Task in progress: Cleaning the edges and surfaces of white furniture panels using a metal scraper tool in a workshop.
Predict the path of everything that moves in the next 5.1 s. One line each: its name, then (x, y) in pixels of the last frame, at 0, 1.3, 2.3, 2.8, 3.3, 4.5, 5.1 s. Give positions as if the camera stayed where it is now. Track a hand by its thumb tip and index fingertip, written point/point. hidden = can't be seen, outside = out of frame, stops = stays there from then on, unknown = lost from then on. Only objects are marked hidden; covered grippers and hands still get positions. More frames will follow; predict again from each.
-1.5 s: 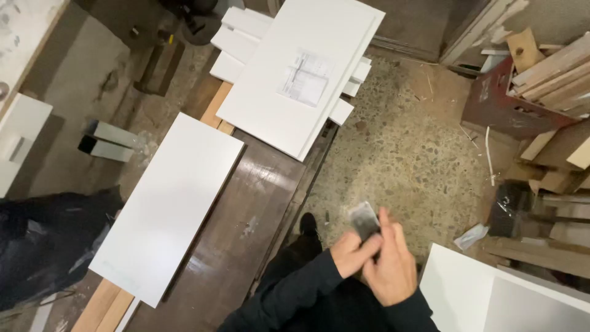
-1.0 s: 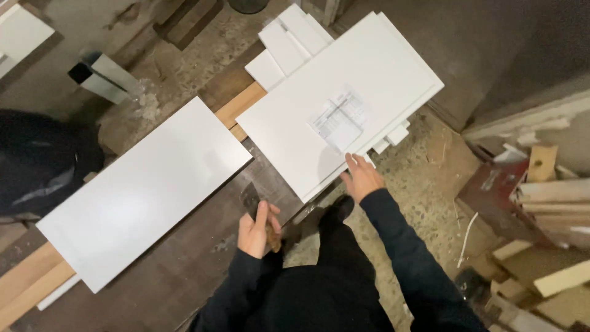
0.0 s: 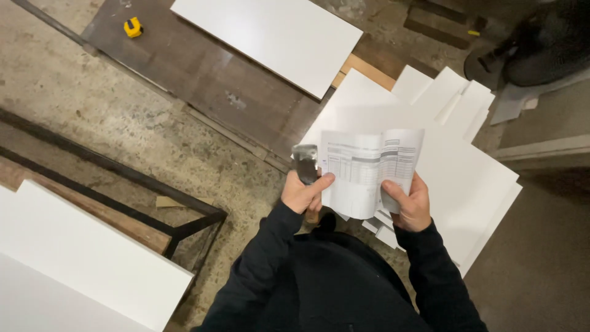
metal scraper with wooden handle: (307, 175) (87, 185) (66, 197) (63, 197) (74, 195) (91, 204) (122, 194)
printed paper sheet with table: (371, 172) (92, 173) (54, 181) (55, 180) (71, 177) (96, 170) hidden
left hand: (332, 176)/(332, 179) (125, 179)/(119, 185) (105, 186)/(105, 188) (102, 186)/(103, 187) (113, 185)/(114, 187) (116, 191)/(111, 199) (129, 190)/(139, 187)
right hand: (387, 183)/(388, 161) (216, 182)/(226, 161) (189, 184)/(196, 160) (191, 181)/(198, 158) (199, 181)/(204, 157) (201, 171)/(206, 147) unknown

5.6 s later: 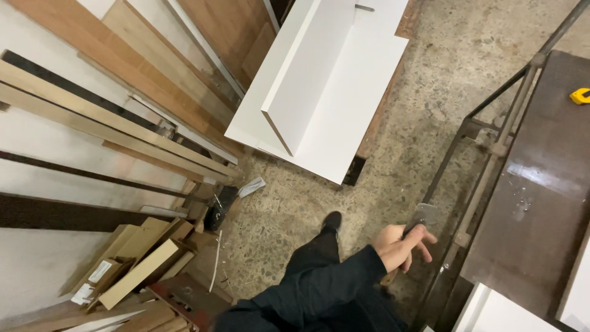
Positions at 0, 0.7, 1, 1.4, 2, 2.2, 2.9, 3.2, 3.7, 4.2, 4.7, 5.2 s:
metal scraper with wooden handle: (418, 224) (367, 131) (411, 66) outside outside outside outside outside outside outside outside outside
white furniture panel: (308, 66) (308, 66) (308, 66) (308, 66) (273, 36) (270, 40) (306, 54) (308, 48) (295, 36) stops
left hand: (422, 226)/(432, 242) (368, 125)/(372, 121) (357, 40)/(359, 52) outside (235, 65)/(222, 78) (219, 58)/(209, 74) (247, 68)/(231, 87) (345, 34)/(321, 28) outside outside outside outside
right hand: (501, 321)/(509, 311) (358, 155)/(362, 139) (403, 70)/(404, 87) outside outside outside outside outside outside outside outside outside

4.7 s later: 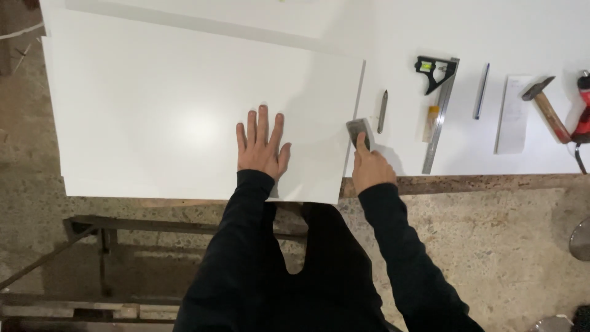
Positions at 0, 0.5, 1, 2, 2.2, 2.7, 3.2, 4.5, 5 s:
metal scraper with wooden handle: (360, 139) (370, 71) (329, 51) (238, 34) (236, 32) (243, 38) (140, 19) (396, 113) (453, 143)
left hand: (286, 144)/(278, 115) (278, 151)/(271, 120) (278, 154)/(267, 122) (278, 150)/(263, 117) (278, 150)/(264, 116) (278, 150)/(266, 117) (277, 150)/(262, 115) (265, 126)/(245, 101) (383, 187)/(377, 157)
right hand: (354, 155)/(359, 133) (381, 102)/(372, 81) (361, 78)/(332, 64) (287, 54)/(264, 37) (284, 53)/(261, 37) (287, 60)/(265, 46) (199, 35)/(176, 23) (396, 127)/(407, 105) (444, 153)/(458, 138)

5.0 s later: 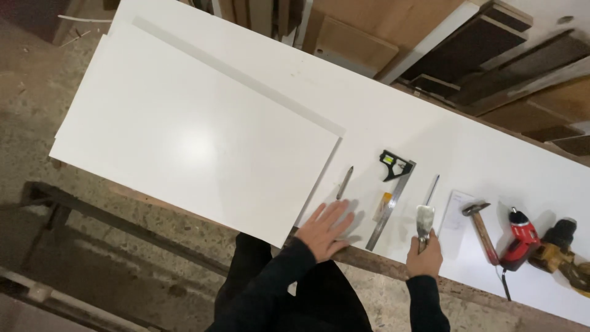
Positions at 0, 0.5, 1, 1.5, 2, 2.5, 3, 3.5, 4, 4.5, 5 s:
metal scraper with wooden handle: (424, 230) (407, 253) (407, 253) (407, 253) (407, 253) (407, 253) (407, 253) (407, 253) (407, 253) (407, 253) (377, 226)
white furniture panel: (195, 134) (216, 156) (223, 137) (238, 131) (245, 138) (236, 122) (290, 174) stops
white furniture panel: hidden hidden (184, 211) (190, 198) (183, 209) (92, 260) outside (121, 165) (212, 140) (207, 127) (239, 159)
left hand: (347, 244)/(351, 213) (182, 185)/(155, 163) (166, 172)/(136, 141) (145, 199)/(149, 206) (141, 223)/(154, 234) (22, 278)/(33, 271) outside (33, 176)/(48, 171) (149, 145)/(142, 156) (236, 153)/(231, 123) (247, 145)/(241, 116)
right hand: (415, 237)/(431, 228) (303, 241)/(312, 233) (300, 218)/(314, 222) (321, 207)/(326, 219) (326, 202)/(336, 214) (311, 188)/(321, 201) (199, 213)/(229, 209) (270, 203)/(277, 200) (300, 234)/(297, 241) (380, 230)/(393, 235) (376, 241)/(388, 231)

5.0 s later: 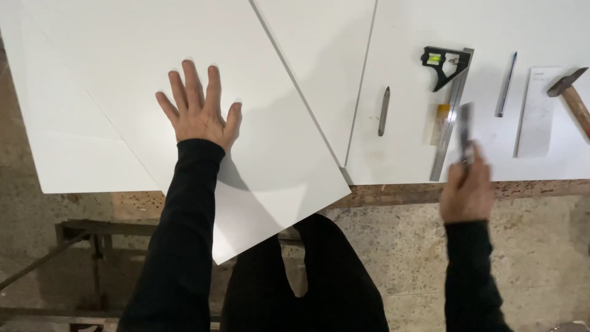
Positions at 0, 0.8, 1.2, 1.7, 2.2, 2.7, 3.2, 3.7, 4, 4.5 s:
metal scraper with wooden handle: (466, 143) (346, 205) (345, 204) (342, 204) (336, 198) (331, 185) (323, 180) (308, 167) (303, 160) (291, 149)
left hand: (238, 104)/(212, 66) (247, 105)/(219, 70) (248, 104)/(223, 74) (247, 104)/(220, 68) stops
right hand: (462, 165)/(476, 145) (363, 230)/(366, 202) (368, 230)/(365, 202) (368, 228)/(364, 199) (363, 223)/(358, 194) (360, 208)/(356, 180) (351, 207)/(348, 181) (343, 195)/(338, 165) (342, 191)/(340, 164) (333, 183)/(327, 154)

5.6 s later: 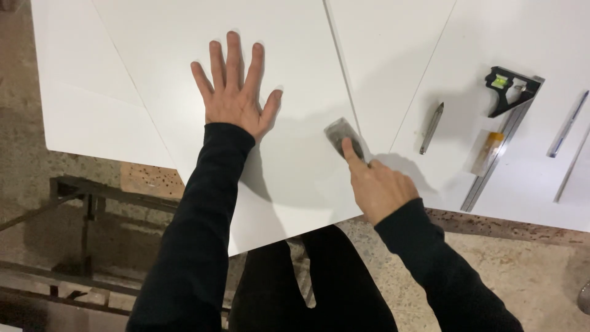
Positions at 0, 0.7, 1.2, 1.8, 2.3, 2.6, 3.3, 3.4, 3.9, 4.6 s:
metal scraper with wooden handle: (348, 144) (363, 135) (352, 87) (350, 93) (334, 56) outside outside outside outside (339, 22)
left hand: (278, 90)/(257, 41) (277, 90)/(256, 42) (277, 92)/(257, 44) (276, 92)/(254, 45) (274, 95)/(251, 43) (275, 98)/(254, 48) (273, 95)/(252, 43) (273, 94)/(253, 42) (275, 95)/(256, 42) outside
right hand: (355, 173)/(351, 141) (367, 162)/(367, 136) (353, 113)/(355, 83) (353, 114)/(350, 84) (338, 86)/(334, 53) (321, 9)/outside outside outside outside (336, 46)/(343, 9)

